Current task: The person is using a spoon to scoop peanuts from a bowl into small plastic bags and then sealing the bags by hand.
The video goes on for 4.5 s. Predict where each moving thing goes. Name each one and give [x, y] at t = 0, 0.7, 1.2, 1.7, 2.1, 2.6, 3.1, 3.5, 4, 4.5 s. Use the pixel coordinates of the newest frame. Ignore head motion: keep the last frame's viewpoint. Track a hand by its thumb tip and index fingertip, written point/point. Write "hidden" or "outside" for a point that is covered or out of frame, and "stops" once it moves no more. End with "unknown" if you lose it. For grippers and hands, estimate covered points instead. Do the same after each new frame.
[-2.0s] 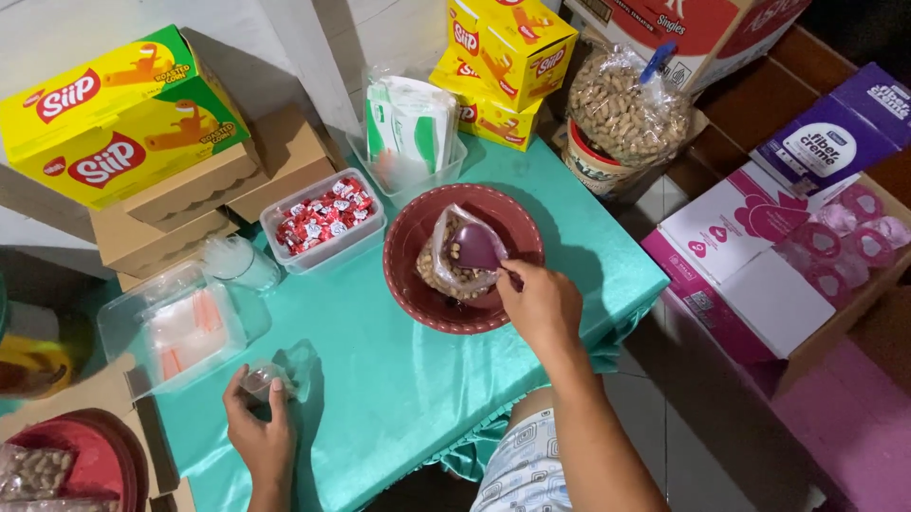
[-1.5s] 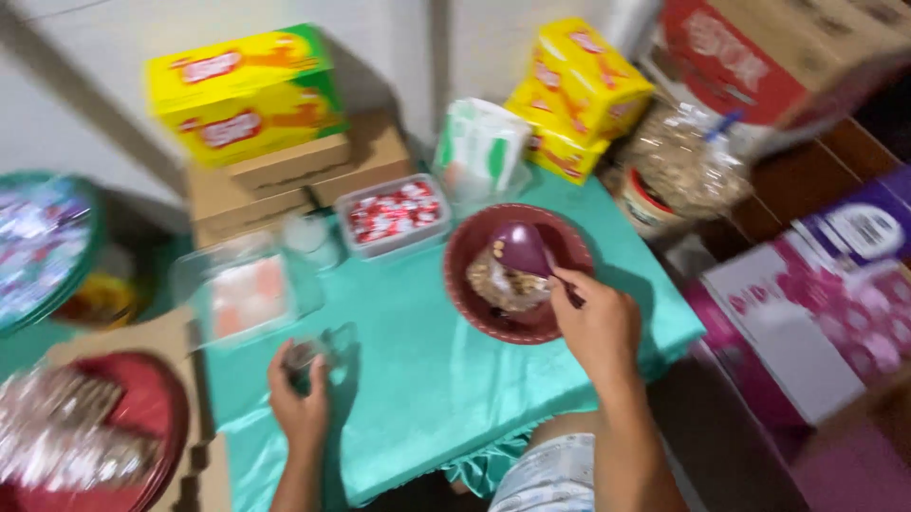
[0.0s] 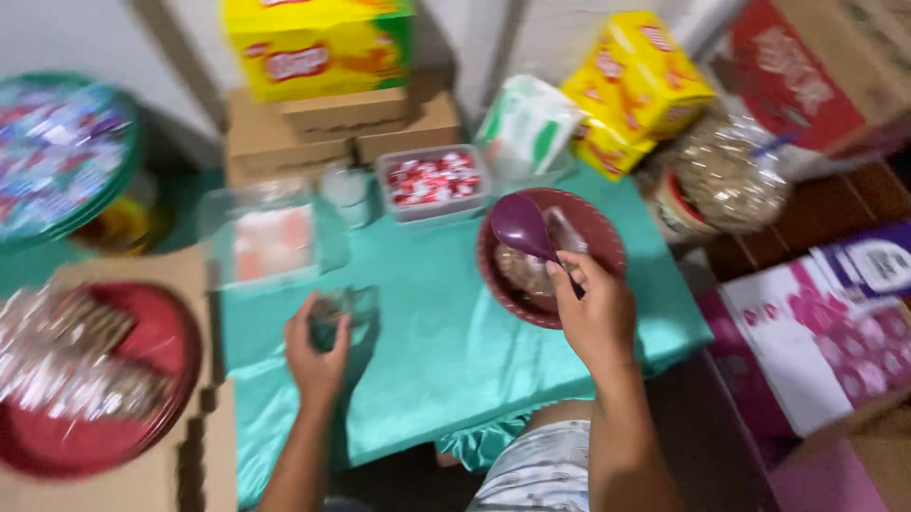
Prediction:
purple plastic spoon: [532, 239] [575, 247] [573, 258] [573, 256] [593, 254] [423, 279] [352, 310] [448, 264] [590, 259] [586, 254]
small clear plastic bag: [326, 313] [340, 307] [341, 308] [341, 308] [335, 311] [341, 315] [337, 318] [337, 319] [339, 313] [345, 311]
right hand: [555, 266]/[560, 256] [587, 273]/[586, 253] [592, 273]/[584, 267] [589, 273]/[583, 267] [616, 276]/[610, 269] [453, 300]/[447, 281] [383, 324]/[368, 308] [471, 287]/[477, 275] [605, 289]/[607, 266] [596, 282]/[598, 262]

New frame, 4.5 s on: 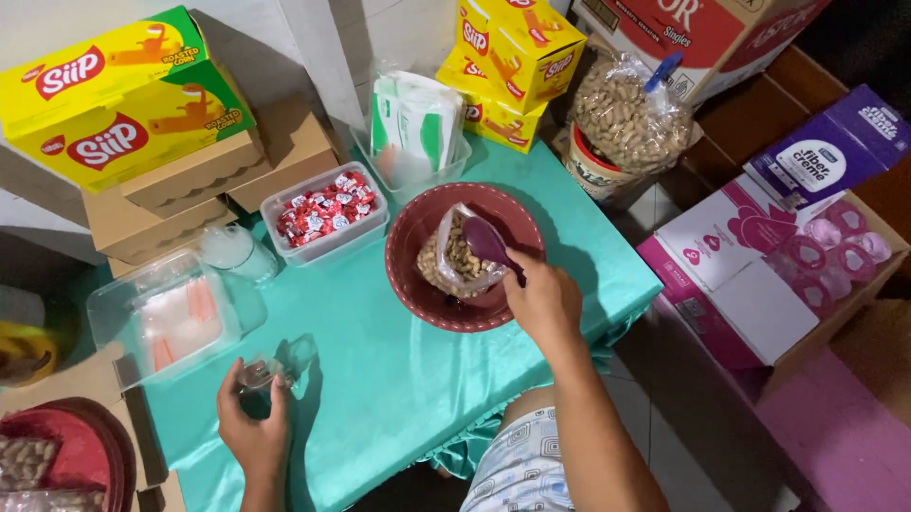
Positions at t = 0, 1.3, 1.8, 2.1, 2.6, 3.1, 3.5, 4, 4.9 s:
purple plastic spoon: [492, 247] [493, 253] [366, 292] [268, 366] [259, 369] [458, 255] [490, 260] [490, 263] [494, 255]
right hand: [508, 274]/[509, 251] [517, 271]/[513, 260] [394, 306]/[384, 282] [301, 376]/[284, 357] [294, 381]/[278, 363] [490, 275]/[485, 262] [513, 282]/[506, 264] [513, 279]/[505, 267] [519, 275]/[513, 262]

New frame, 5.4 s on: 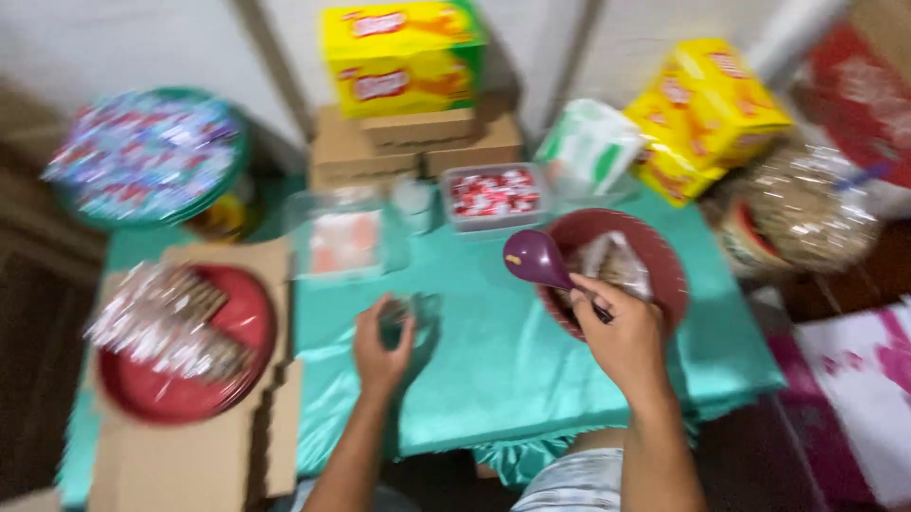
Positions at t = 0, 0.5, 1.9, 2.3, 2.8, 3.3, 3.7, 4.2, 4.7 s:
purple plastic spoon: [548, 269] [415, 301] [626, 281] [622, 274] [623, 275] [635, 272] [636, 267] [551, 276] [418, 295]
small clear plastic bag: [394, 316] [396, 313] [400, 305] [402, 304] [403, 305] [416, 301] [415, 299] [416, 287] [382, 315]
left hand: [412, 321]/[388, 297] [412, 323]/[384, 293] [407, 309]/[381, 284] [408, 309]/[385, 284] [411, 309]/[385, 284] [414, 311]/[386, 283] [413, 306]/[382, 284] [434, 287]/[406, 273] [404, 321]/[378, 289]
right hand: [579, 299]/[573, 276] [443, 321]/[432, 308] [638, 298]/[634, 287] [633, 298]/[636, 284] [639, 291]/[634, 285] [648, 299]/[650, 287] [655, 299]/[657, 281] [572, 302]/[575, 285] [446, 312]/[439, 296]

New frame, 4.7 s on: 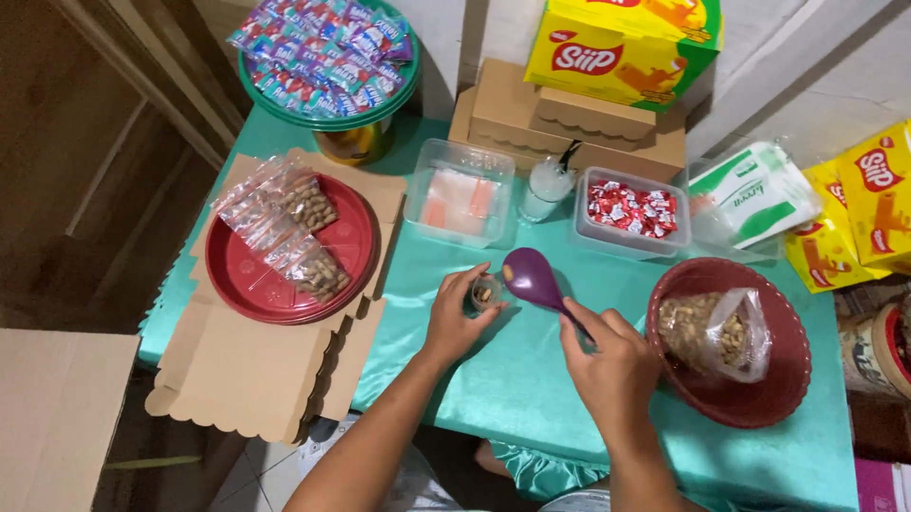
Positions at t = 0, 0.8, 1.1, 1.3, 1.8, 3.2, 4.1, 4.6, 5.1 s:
purple plastic spoon: [544, 289] [730, 297] [818, 359] [783, 354] [763, 336] [761, 349] [726, 336] [541, 304] [571, 306]
small clear plastic bag: [485, 292] [479, 293] [480, 294] [486, 297] [494, 301] [504, 301] [488, 299] stops
left hand: [505, 306]/[490, 264] [495, 304]/[483, 265] [496, 299]/[485, 266] [504, 297]/[492, 268] [513, 306]/[502, 278] [525, 319]/[506, 274] [510, 316]/[491, 276] stops
right hand: [567, 316]/[567, 298] [754, 343]/[752, 321] [827, 405]/[835, 380] [788, 395]/[796, 371] [761, 368]/[769, 350] [764, 379]/[764, 364] [749, 379]/[750, 357] [559, 333]/[555, 321] [587, 335]/[595, 320]

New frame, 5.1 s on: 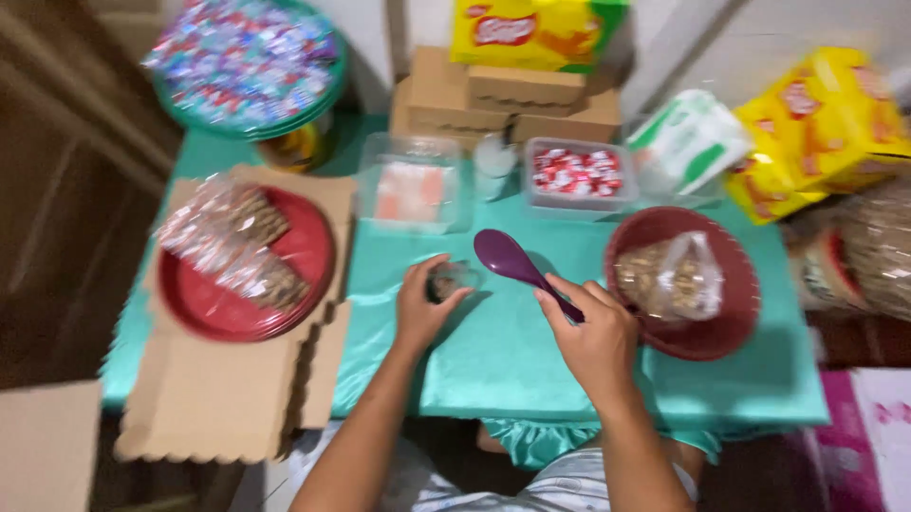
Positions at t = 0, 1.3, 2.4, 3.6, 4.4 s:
purple plastic spoon: [521, 269] [712, 283] [705, 299] [654, 271] [492, 272]
right hand: [540, 293]/[545, 278] [752, 324]/[732, 292] [733, 323]/[731, 304] [684, 302]/[685, 288] [526, 292]/[519, 283]

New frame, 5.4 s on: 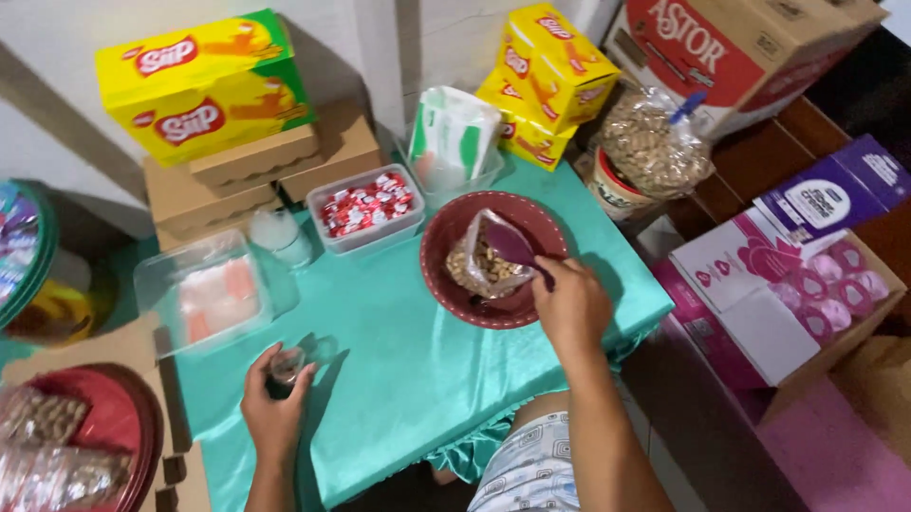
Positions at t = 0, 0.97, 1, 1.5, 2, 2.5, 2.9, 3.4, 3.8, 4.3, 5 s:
purple plastic spoon: [518, 252] [509, 255] [509, 255] [518, 248] [351, 317] [306, 354] [406, 273] [524, 252] [513, 256] [523, 268] [523, 268]
left hand: [311, 367]/[279, 347] [313, 361]/[282, 341] [313, 361]/[282, 340] [311, 365]/[279, 344] [316, 369]/[276, 349] [310, 370]/[269, 350] [317, 369]/[276, 348] [310, 365]/[281, 343] [312, 364]/[283, 343] [311, 367]/[279, 348] [299, 371]/[259, 359]
right hand: [538, 277]/[539, 258] [527, 274]/[523, 263] [527, 274]/[523, 265] [542, 269]/[538, 256] [379, 336]/[366, 325] [328, 369]/[316, 360] [424, 294]/[423, 278] [541, 283]/[543, 258] [539, 282]/[532, 261] [441, 290]/[433, 276] [302, 391]/[272, 342]

